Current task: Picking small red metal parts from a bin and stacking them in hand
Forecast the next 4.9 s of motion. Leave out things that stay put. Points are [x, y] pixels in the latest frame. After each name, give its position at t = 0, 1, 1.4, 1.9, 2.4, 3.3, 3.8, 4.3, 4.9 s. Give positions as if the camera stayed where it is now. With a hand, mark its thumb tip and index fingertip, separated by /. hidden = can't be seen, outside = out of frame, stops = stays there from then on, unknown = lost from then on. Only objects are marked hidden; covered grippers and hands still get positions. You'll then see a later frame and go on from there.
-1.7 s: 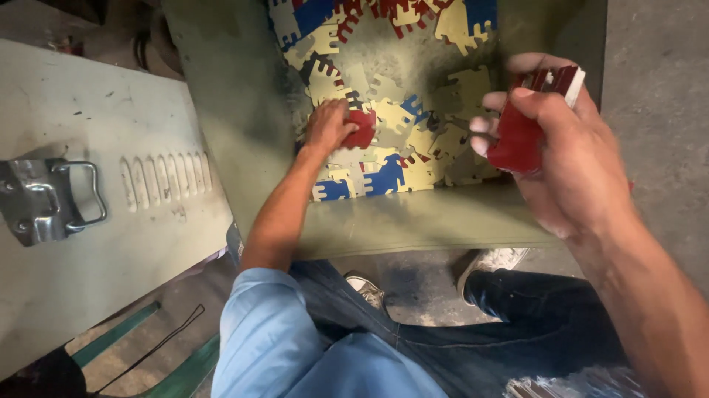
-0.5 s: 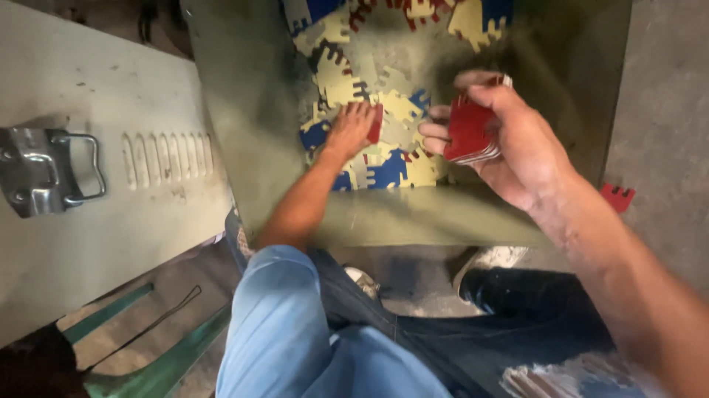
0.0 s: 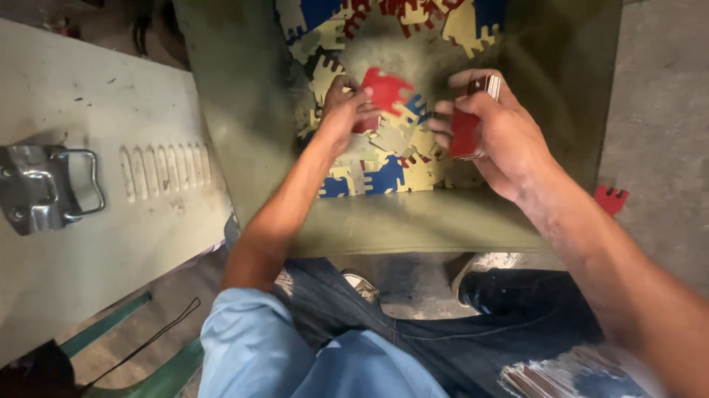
stack of red notched metal plates: [470, 122] [460, 112] [458, 117] [463, 118] [465, 130] [572, 195] [617, 190] [585, 149] [550, 140]
red notched metal plate: [366, 123] [366, 123] [367, 123] [357, 124] [399, 107] hidden hidden hidden hidden
left hand: [368, 93]/[359, 91] [388, 102]/[382, 93] [350, 127]/[351, 104] [355, 138]/[344, 112] [389, 91]/[387, 83] [394, 9]/[400, 15] [388, 11]/[394, 6] [391, 51]/[394, 54] [376, 118]/[376, 114]
right hand: [461, 107]/[456, 80] [459, 103]/[451, 64] [474, 70]/[442, 74] [490, 59]/[444, 78] [488, 75]/[447, 92] [561, 180]/[544, 153] [608, 197]/[604, 159] [565, 128]/[549, 92] [545, 129]/[536, 90]

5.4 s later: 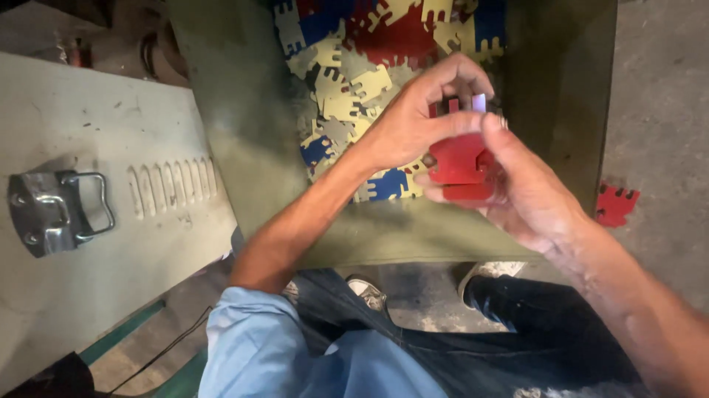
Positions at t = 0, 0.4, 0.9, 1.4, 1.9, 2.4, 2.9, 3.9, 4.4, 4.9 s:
stack of red notched metal plates: [462, 157] [469, 150] [479, 148] [469, 147] [419, 159] [385, 148] [454, 48] [591, 212] [582, 205] [581, 203]
red notched metal plate: [368, 164] [368, 164] [387, 103] hidden hidden hidden hidden hidden hidden hidden
left hand: [486, 128]/[487, 102] [370, 136]/[368, 118] [373, 103]/[372, 85] [463, 172]/[444, 73] [437, 209]/[427, 128] [389, 202]/[364, 100] [463, 90]/outside [428, 199]/[419, 165] [424, 199]/[422, 170] [424, 199]/[421, 172]
right hand: [492, 124]/[451, 125] [472, 150]/[454, 98] [497, 101]/[460, 105] [459, 122]/[446, 115] [400, 159]/[419, 120] [415, 141]/[374, 126] [460, 79]/outside [600, 215]/[617, 206] [566, 211]/[608, 189] [567, 204]/[605, 194]

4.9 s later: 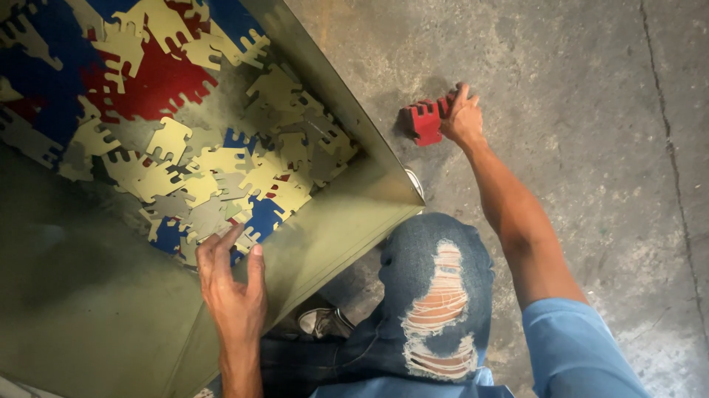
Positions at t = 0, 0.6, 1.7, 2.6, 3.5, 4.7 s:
stack of red notched metal plates: [450, 107] [463, 113] [401, 103] [353, 157] [370, 182] [354, 168]
left hand: [260, 250]/[241, 229] [258, 248]/[238, 228] [419, 151]/[410, 99] [344, 160]/[357, 133] [363, 197]/[362, 125] [347, 167]/[351, 118]
right hand: [440, 116]/[462, 87] [440, 113]/[473, 103] [392, 169]/[408, 63] [460, 135]/[472, 99] [378, 161]/[377, 129] [420, 121]/[445, 95]

